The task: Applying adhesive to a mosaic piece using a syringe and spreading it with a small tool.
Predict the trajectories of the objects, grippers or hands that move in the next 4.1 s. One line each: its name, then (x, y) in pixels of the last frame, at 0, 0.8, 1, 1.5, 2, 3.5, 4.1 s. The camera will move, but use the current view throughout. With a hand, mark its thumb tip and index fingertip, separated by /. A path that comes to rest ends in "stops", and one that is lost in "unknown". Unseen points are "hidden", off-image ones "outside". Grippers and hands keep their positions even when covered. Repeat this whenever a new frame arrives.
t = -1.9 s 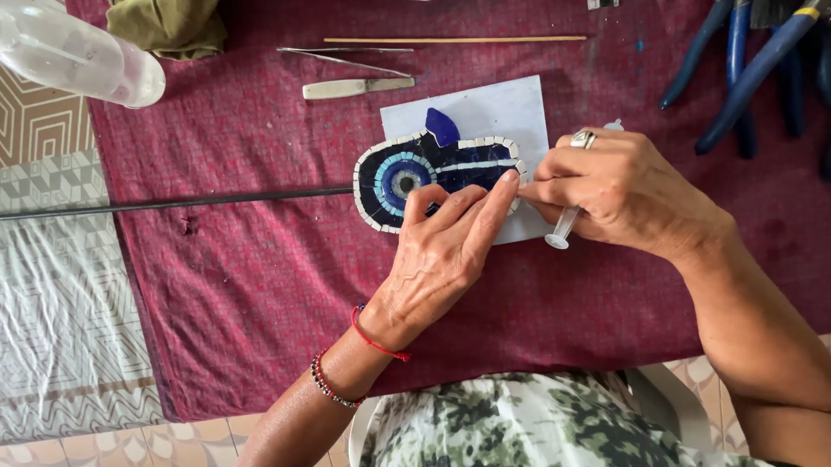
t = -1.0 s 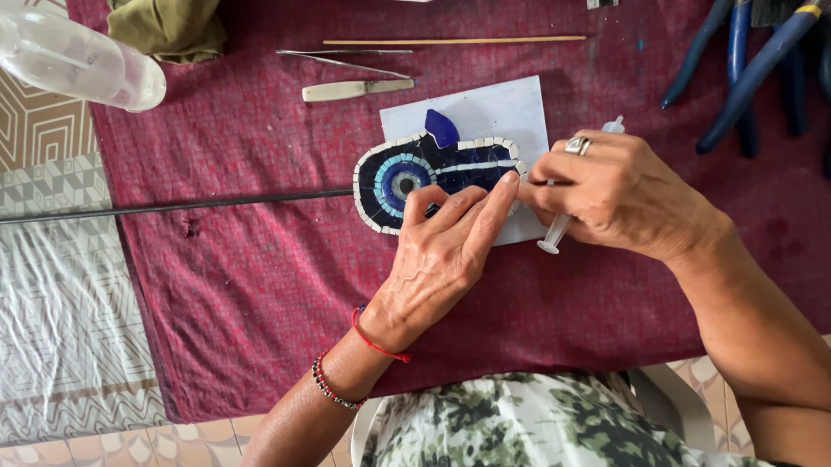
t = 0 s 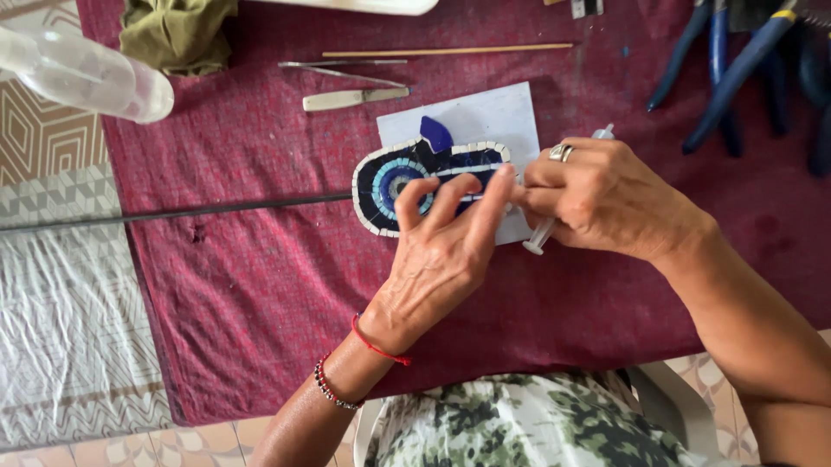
clear plastic syringe: (569, 192) (544, 188) (538, 188) (529, 179) (522, 175) (531, 172) (528, 182)
left hand: (472, 208)/(503, 169) (470, 202)/(476, 178) stops
right hand: (523, 193)/(494, 183) (497, 185)/(495, 169) (496, 184)/(508, 169) (512, 185)/(497, 173) (517, 178)/(502, 172) (520, 177)/(504, 172) (506, 196)/(502, 173)

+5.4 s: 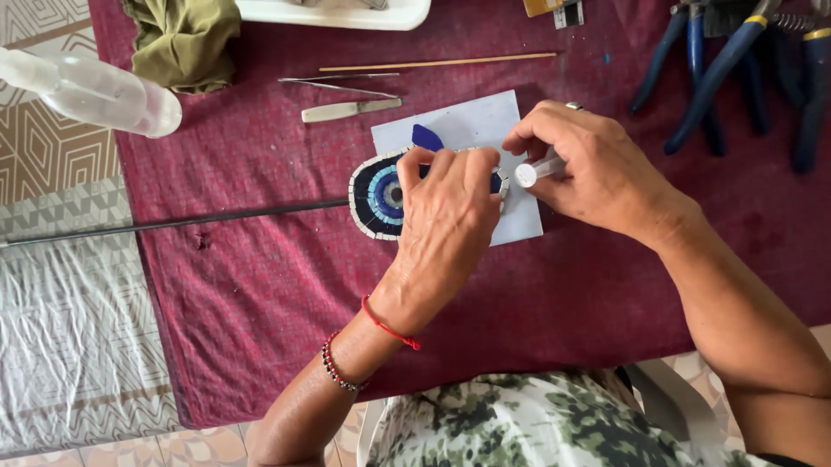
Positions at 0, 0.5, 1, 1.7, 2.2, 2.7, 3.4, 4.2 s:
clear plastic syringe: (548, 166) (601, 151) (607, 156) (612, 153) (543, 107) (510, 116) (551, 115) (594, 61)
small white-handled metal spatula: (351, 109) (351, 109) (351, 109) (351, 109) (351, 109) (382, 105) (452, 123) (526, 98)
left hand: (479, 191)/(489, 164) (490, 193)/(486, 173) (490, 189)/(479, 175) (453, 172)/(469, 178) (352, 111)/(368, 115) (351, 114)/(361, 123) (439, 124)/(430, 120) (463, 187)/(462, 189)
right hand: (523, 170)/(515, 151) (560, 135)/(532, 123) (612, 124)/(558, 120) (604, 125)/(556, 127) (548, 115)/(549, 100) (510, 142)/(516, 139) (496, 176)/(509, 128) (537, 79)/(543, 78)

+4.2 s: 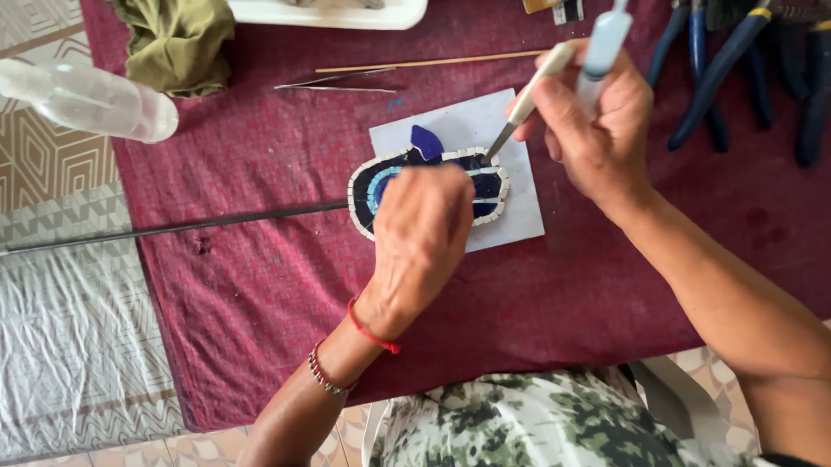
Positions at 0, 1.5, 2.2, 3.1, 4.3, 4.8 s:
clear plastic syringe: (599, 58) (562, 93) (533, 117) (531, 124) (534, 124) (537, 94)
small white-handled metal spatula: (528, 100) (520, 109) (504, 117) (500, 126) (499, 129) (503, 113)
left hand: (465, 189)/(464, 191) (488, 212)/(485, 225) (495, 221)/(487, 226) (492, 215)/(490, 222) stops
right hand: (539, 78)/(546, 76) (514, 107)/(518, 103) (493, 131)/(506, 130) (498, 141)/(514, 131) (497, 142)/(506, 132) (499, 124)/(515, 125)

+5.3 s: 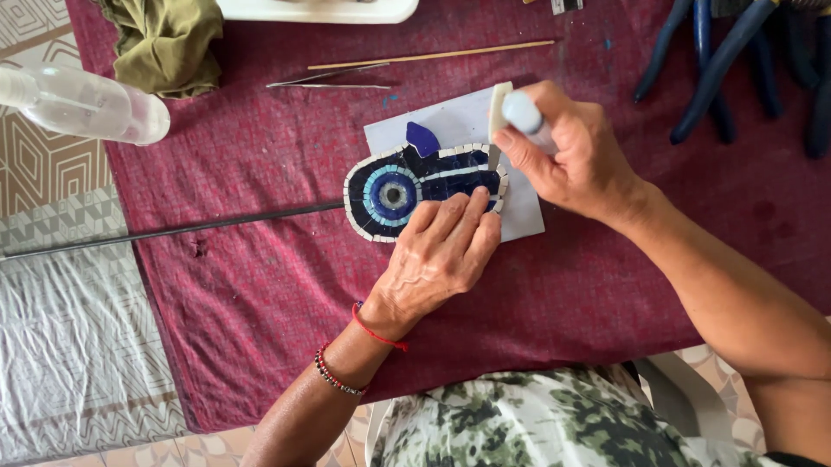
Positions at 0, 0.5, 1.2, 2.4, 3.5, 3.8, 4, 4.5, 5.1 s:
clear plastic syringe: (528, 118) (532, 95) (537, 87) (542, 81) (539, 101) (542, 125) (543, 126) (545, 121) (547, 119)
small white-handled metal spatula: (496, 123) (502, 112) (505, 109) (503, 105) (486, 96) stops
left hand: (490, 214)/(488, 221) (489, 214)/(486, 221) (487, 189)/(487, 182) (474, 180)/(477, 175) (428, 166)/(433, 163) (436, 164)/(428, 151) (435, 169)/(432, 155) (431, 169)/(431, 155) (433, 170)/(434, 162)
right hand: (496, 136)/(511, 122) (500, 119)/(511, 119) (503, 113)/(513, 115) (519, 99)/(523, 89) (646, 56)/(523, 138) (576, 67)/(510, 130) (576, 77)/(508, 122) (580, 71)/(514, 113) (586, 64)/(520, 110)

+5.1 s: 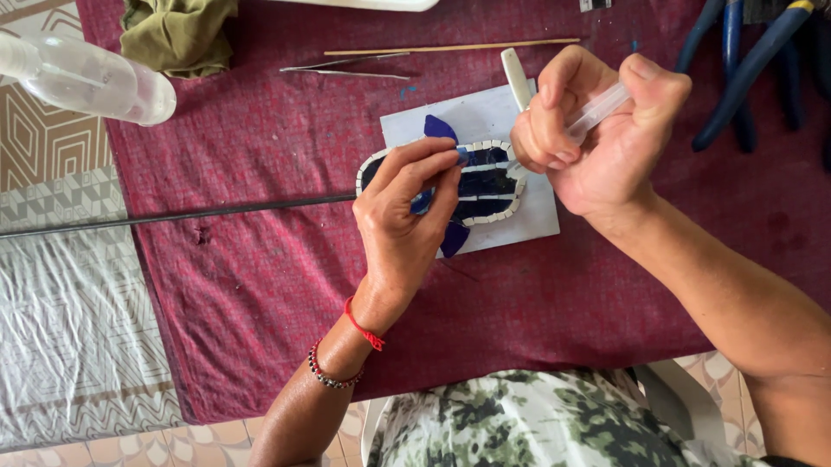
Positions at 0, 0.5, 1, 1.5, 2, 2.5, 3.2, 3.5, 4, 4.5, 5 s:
clear plastic syringe: (583, 119) (598, 115) (596, 112) (562, 190) (579, 190) (563, 191) (573, 186) stops
small blue mosaic tile: (462, 157) (465, 158) (473, 163) (492, 176) (513, 170) (505, 178) hidden hidden hidden hidden hidden
left hand: (455, 166)/(458, 158) (460, 168)/(463, 165) (466, 174)/(470, 171) (483, 187)/(489, 183) (445, 170)/(463, 145) (475, 185)/(481, 150) (481, 191)/(501, 157) (476, 194)/(505, 159) (478, 193)/(504, 153) (465, 182)/(477, 142) (457, 181)/(473, 142)
right hand: (630, 64)/(554, 109) (660, 56)/(570, 101) (727, 63)/(565, 98) (499, 170)/(493, 174) (518, 171)/(517, 170) (512, 183)/(509, 174) (525, 182)/(513, 177) (517, 196)/(505, 178) (518, 196)/(498, 175) (537, 181)/(508, 179) (550, 181)/(511, 178)

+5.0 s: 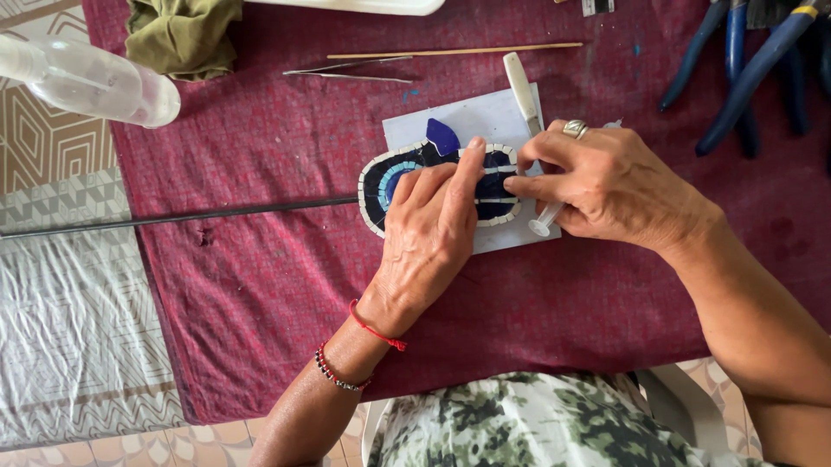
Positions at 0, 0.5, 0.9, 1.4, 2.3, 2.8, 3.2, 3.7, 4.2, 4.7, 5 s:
clear plastic syringe: (571, 183) (572, 180) (572, 178) (573, 179) (557, 198) (523, 194) (520, 197) (513, 195) (564, 167) (600, 142) (606, 134)
left hand: (458, 184)/(474, 145) (457, 184)/(473, 144) (461, 183)/(475, 144) (474, 188)/(482, 146) (464, 216)/(482, 140) (472, 223)/(472, 139) (471, 222)/(466, 135) (469, 227)/(469, 137) (478, 187)/(484, 145) (474, 193)/(499, 171) (482, 196)/(506, 179)
right hand: (550, 184)/(511, 181) (545, 175)/(501, 181) (537, 173)/(505, 181) (552, 165)/(507, 181) (526, 194)/(520, 182) (504, 206)/(508, 179) (510, 206)/(501, 182) (507, 204)/(507, 184) (514, 200)/(517, 164) (727, 106)/(574, 169) (710, 75)/(602, 155)

